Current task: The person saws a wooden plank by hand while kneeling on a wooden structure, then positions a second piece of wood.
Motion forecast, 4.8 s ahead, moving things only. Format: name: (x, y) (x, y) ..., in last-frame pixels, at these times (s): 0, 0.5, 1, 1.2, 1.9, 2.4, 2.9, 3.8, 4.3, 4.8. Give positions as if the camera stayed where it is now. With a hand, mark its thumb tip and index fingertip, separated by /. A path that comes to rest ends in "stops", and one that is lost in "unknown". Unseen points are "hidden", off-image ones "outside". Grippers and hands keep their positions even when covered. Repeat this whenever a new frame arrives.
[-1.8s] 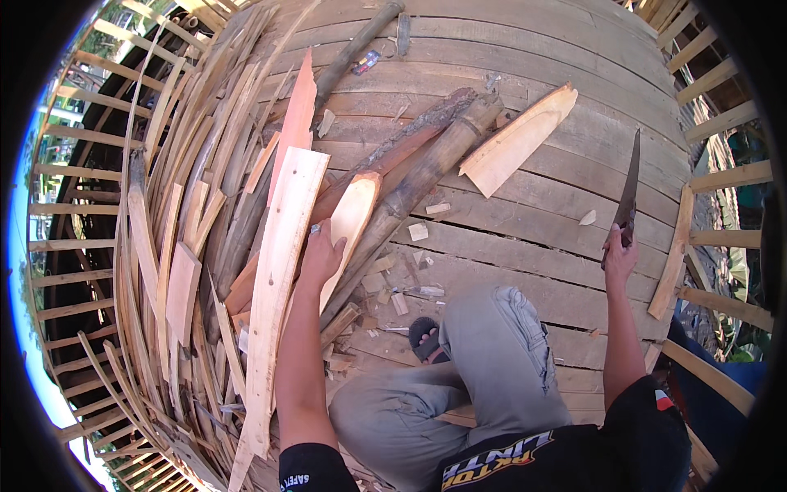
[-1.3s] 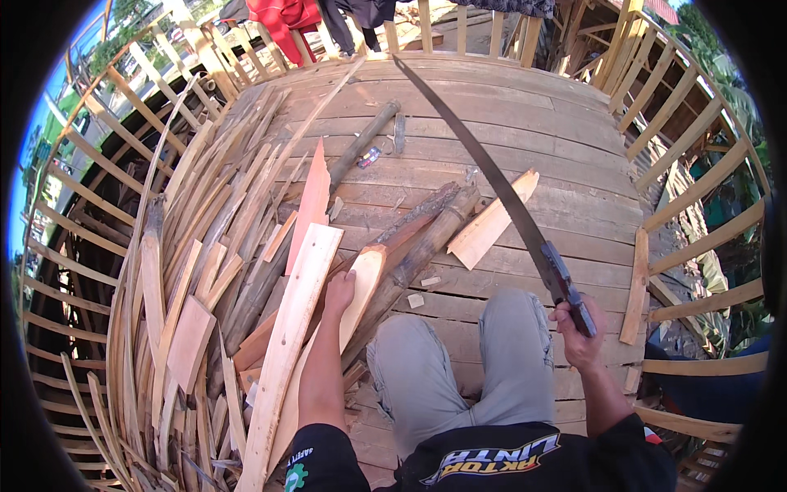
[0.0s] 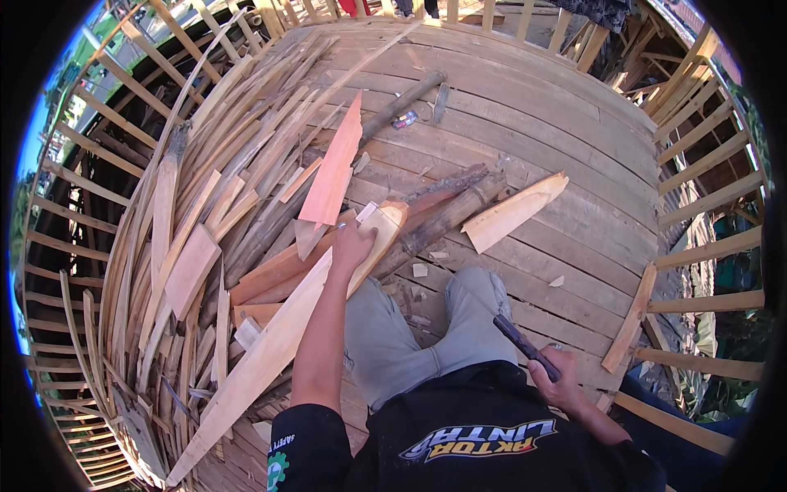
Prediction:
hand saw with dark handle: (496, 320) (455, 298) (454, 294) (459, 297) (463, 297) (469, 300) (470, 309) (413, 257) (456, 298) (442, 278)
long pale tapered plank: (273, 344) (276, 340) (280, 339) (282, 338) (286, 335) (288, 328) (289, 328) (286, 327) (290, 323) (290, 321)
left hand: (375, 231)/(359, 227) (367, 217)/(363, 229) (368, 221)/(363, 231) (369, 221)/(363, 230) (366, 223)/(363, 235) (363, 224)/(363, 236) (359, 224)/(358, 236) (356, 220)/(356, 238) (355, 222)/(355, 239) (350, 216)/(348, 235)
right hand: (528, 365)/(534, 368) (492, 348)/(503, 351) (503, 360)/(516, 362) (506, 360)/(520, 363) (513, 356)/(526, 360) (516, 359)/(530, 365) (522, 370)/(537, 375) (458, 312)/(471, 320) (504, 357)/(519, 363) (496, 332)/(510, 337)

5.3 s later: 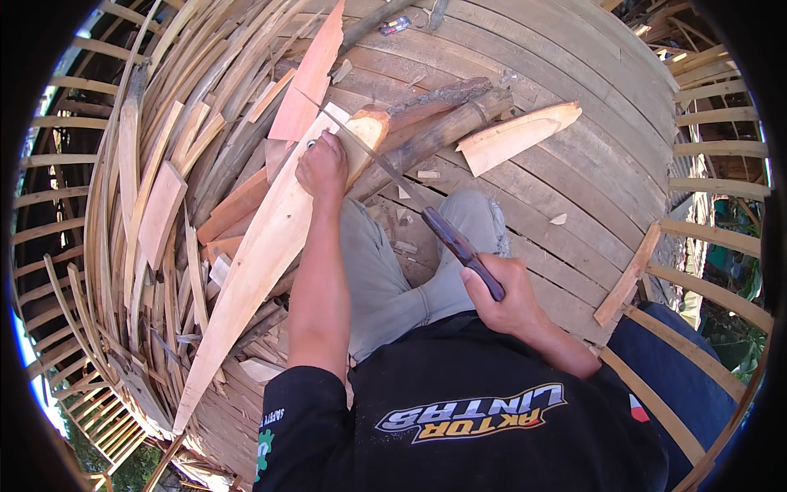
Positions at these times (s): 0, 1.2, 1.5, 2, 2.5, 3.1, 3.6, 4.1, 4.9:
hand saw with dark handle: (409, 193) (396, 181) (418, 200) (476, 253) (477, 256) (445, 220) (460, 241) (399, 184) (452, 226)
right hand: (472, 279)/(488, 291) (452, 257)/(469, 268) (477, 276)/(492, 283) (532, 334)/(548, 339) (531, 332)/(547, 338) (505, 300)/(521, 310) (516, 314)/(532, 325) (450, 248)/(465, 258) (506, 297)/(522, 303)

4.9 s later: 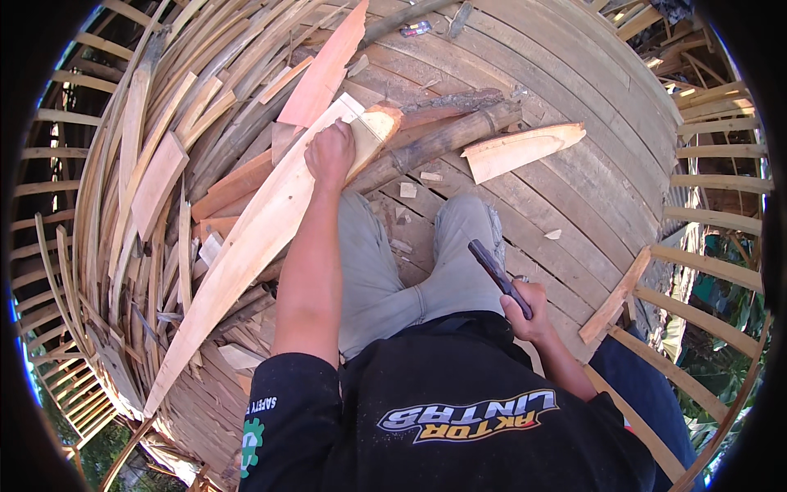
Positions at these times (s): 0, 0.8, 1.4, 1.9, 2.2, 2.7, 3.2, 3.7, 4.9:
hand saw with dark handle: (455, 225) (455, 226) (463, 236) (475, 250) (407, 179) (418, 193) (461, 250) (425, 160) (574, 240)
long pale tapered plank: (250, 250) (247, 251) (246, 251) (247, 250) (249, 252) (249, 254) (249, 252) (257, 262) (234, 303)
left hand: (341, 120)/(337, 144) (340, 121)/(338, 145) (341, 121)/(339, 144) (344, 123)/(341, 145) (342, 125)/(338, 147) (345, 129)/(341, 150) (340, 129)/(336, 150) (346, 136)/(342, 158) (329, 190)/(314, 193)
right hand: (502, 300)/(516, 308) (503, 304)/(516, 314) (509, 313)/(523, 323) (517, 323)/(530, 334) (460, 251)/(471, 264) (466, 263)/(478, 274) (506, 318)/(519, 327) (463, 211)/(471, 225) (537, 242)/(543, 237)

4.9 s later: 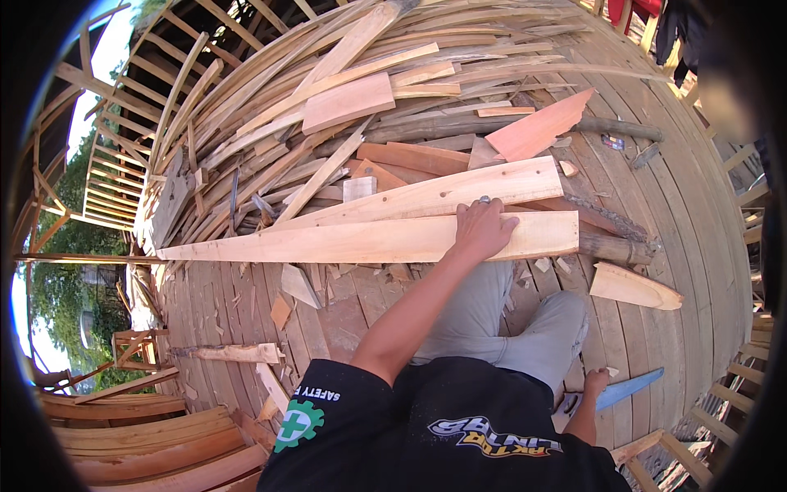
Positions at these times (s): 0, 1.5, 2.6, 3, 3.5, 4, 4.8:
long pale tapered plank: (375, 241) (348, 248) (348, 248) (348, 248) hidden hidden hidden
shorter tapered plank with dark knots: (424, 199) (468, 139) (416, 247) (409, 251) (412, 241) (406, 234) (376, 222)
left hand: (516, 221)/(500, 215) (434, 157)/(445, 146) (353, 264)/(365, 270) (338, 265)/(349, 269) (330, 258)/(342, 265) (310, 249)/(313, 249) (299, 243)/(304, 240)
right hand: (595, 372)/(601, 371) (672, 85)/(664, 80) (561, 261)/(576, 266) (540, 263)/(553, 269) (562, 241)/(575, 241) (550, 239)/(567, 227) (536, 234)/(555, 222)

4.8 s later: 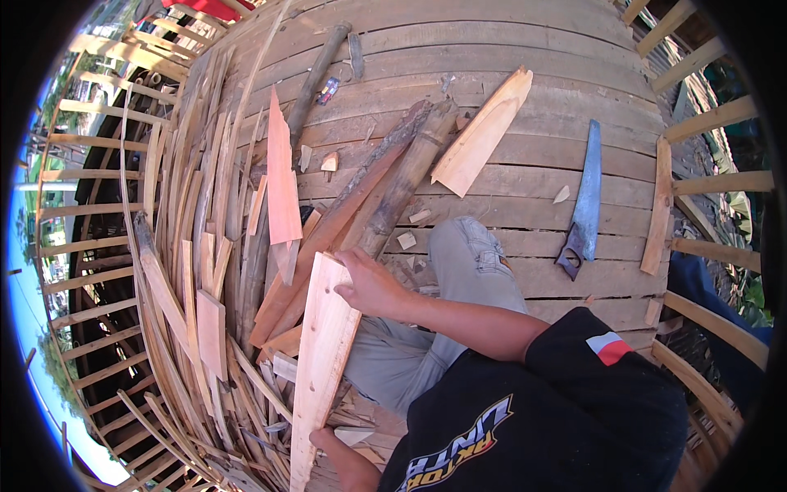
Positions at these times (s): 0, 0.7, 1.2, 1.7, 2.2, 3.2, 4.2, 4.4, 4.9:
hand saw with dark handle: (587, 207) (587, 207) (587, 207) (587, 207) (587, 207) (585, 205) (603, 196) (624, 178) (625, 311)
long pale tapered plank: hidden hidden hidden hidden hidden hidden (274, 470) (302, 469) (302, 469)
shorter tapered plank with dark knots: (322, 351) (327, 350) (331, 347) (329, 345) (312, 319) (347, 295) (353, 319) (352, 325) (352, 325)
left hand: (307, 428)/(308, 421) (311, 426)/(308, 419) (310, 425)/(308, 418) (308, 426)/(307, 416) (294, 417)/(297, 403) (323, 366)/(329, 353) (328, 360)/(339, 348) (345, 362)/(357, 352) outside
right hand: (340, 288)/(340, 255) (344, 275)/(342, 253) (346, 272)/(344, 254) (345, 269)/(343, 253) (324, 230)/(326, 212) (575, 271)/(582, 255) (597, 230)/(609, 227) (639, 197)/(647, 204) (665, 302)/(665, 306)

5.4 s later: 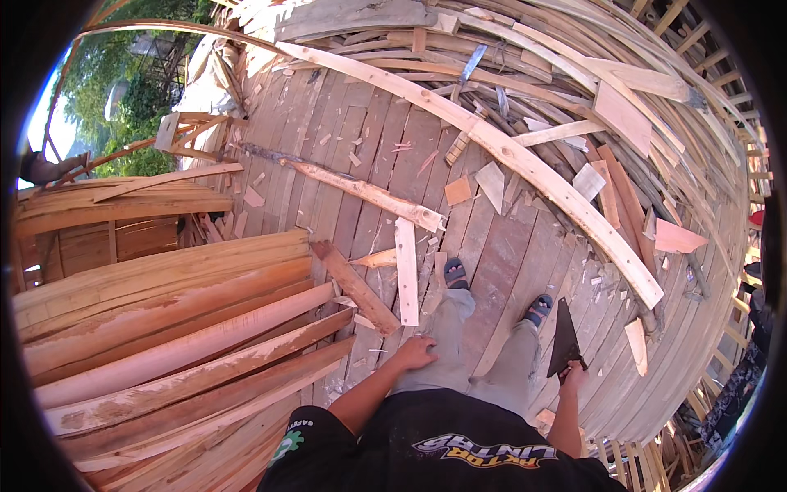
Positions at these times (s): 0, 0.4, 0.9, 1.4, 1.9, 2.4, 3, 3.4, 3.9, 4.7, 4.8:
hand saw with dark handle: (566, 342) (541, 289) (535, 225) (502, 241) (439, 181) (440, 157) (452, 147) (451, 151) (452, 149) (455, 141) (455, 141)
long pale tapered plank: (412, 95) (412, 95) (412, 95) (412, 95) (412, 95) (412, 95) (432, 98) stops
left hand: (434, 351)/(429, 343) (411, 305)/(409, 306) (379, 238)/(373, 241) (357, 163)/(357, 157) (341, 138)/(341, 135) (424, 137)/(436, 122) (460, 132)/(473, 110) stops
right hand: (572, 363)/(571, 363) (557, 301)/(554, 311) (539, 254)/(535, 266) (494, 270)/(479, 276) (402, 216)/(388, 221) (420, 181)/(414, 187) (429, 178)/(428, 183) (426, 179)/(425, 183) (428, 177)/(427, 181) (437, 163)/(433, 168) (438, 162)/(433, 168)

